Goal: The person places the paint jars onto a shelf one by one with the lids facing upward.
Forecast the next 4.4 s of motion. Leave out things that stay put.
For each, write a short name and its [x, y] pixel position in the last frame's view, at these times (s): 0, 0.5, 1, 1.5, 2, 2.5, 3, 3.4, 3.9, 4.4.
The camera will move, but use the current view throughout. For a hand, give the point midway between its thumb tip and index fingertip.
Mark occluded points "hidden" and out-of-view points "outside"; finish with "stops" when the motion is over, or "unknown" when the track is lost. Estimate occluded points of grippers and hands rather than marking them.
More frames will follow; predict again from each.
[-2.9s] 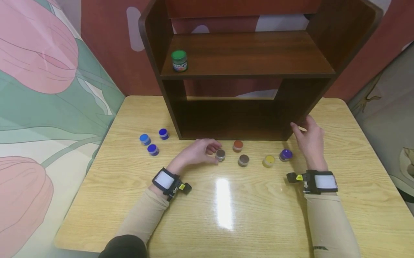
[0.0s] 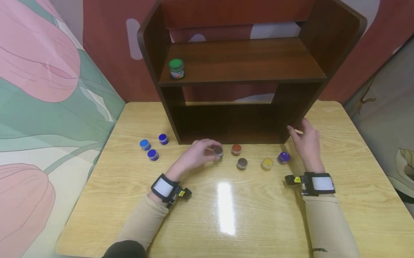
brown paint jar: [218, 151] [217, 149] [218, 147] [217, 145] [216, 140] [214, 136] [213, 134] [213, 130] [213, 127] [213, 124]
left hand: [222, 153] [221, 149] [222, 148] [221, 145] [221, 140] [219, 136] [217, 134] [217, 130] [216, 127] [216, 124]

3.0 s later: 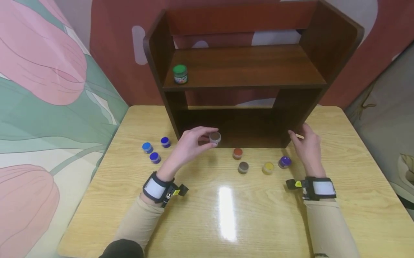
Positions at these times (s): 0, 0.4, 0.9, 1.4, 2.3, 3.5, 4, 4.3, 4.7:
brown paint jar: [215, 138] [215, 133] [215, 131] [214, 128] [214, 122] [211, 113] [211, 109] [210, 106] [209, 102]
left hand: [219, 138] [218, 133] [218, 131] [218, 127] [217, 121] [215, 112] [215, 109] [214, 106] [213, 102]

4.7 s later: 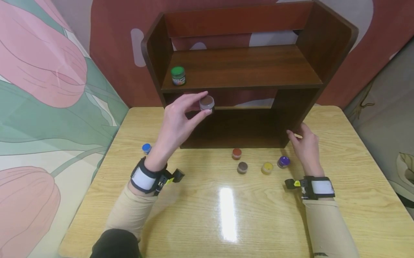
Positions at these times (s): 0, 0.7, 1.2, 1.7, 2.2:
brown paint jar: [206, 103] [205, 97] [204, 92] [203, 87] hidden
left hand: [211, 103] [209, 96] [208, 90] [207, 85] unknown

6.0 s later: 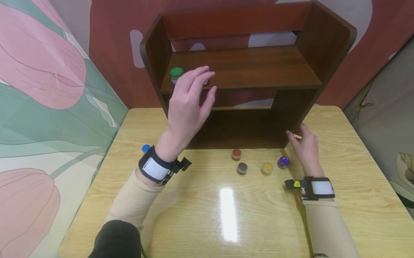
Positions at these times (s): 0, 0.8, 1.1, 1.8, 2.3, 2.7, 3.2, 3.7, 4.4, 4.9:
left hand: [217, 80] [240, 134] [241, 150] [242, 161] [244, 166] [244, 168] [246, 169] [246, 170] [245, 170] [245, 167]

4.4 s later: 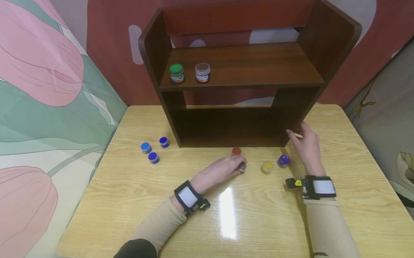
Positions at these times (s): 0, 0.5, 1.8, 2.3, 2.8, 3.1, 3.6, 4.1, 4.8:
dark brown paint jar: [241, 167] [240, 165] [238, 159] [238, 157] stops
left hand: [245, 169] [245, 166] [243, 162] [241, 159] stops

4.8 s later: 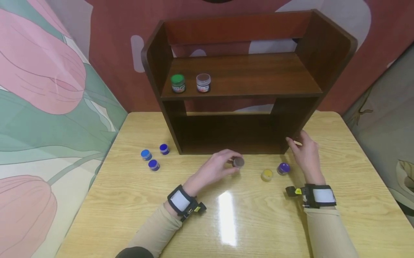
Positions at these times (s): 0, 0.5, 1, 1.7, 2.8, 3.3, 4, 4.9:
dark brown paint jar: [238, 163] [237, 159] [236, 155] [235, 153] [233, 147] [233, 140] [232, 135] [230, 127]
left hand: [242, 165] [242, 161] [240, 158] [239, 154] [238, 147] [237, 141] [236, 135] [234, 128]

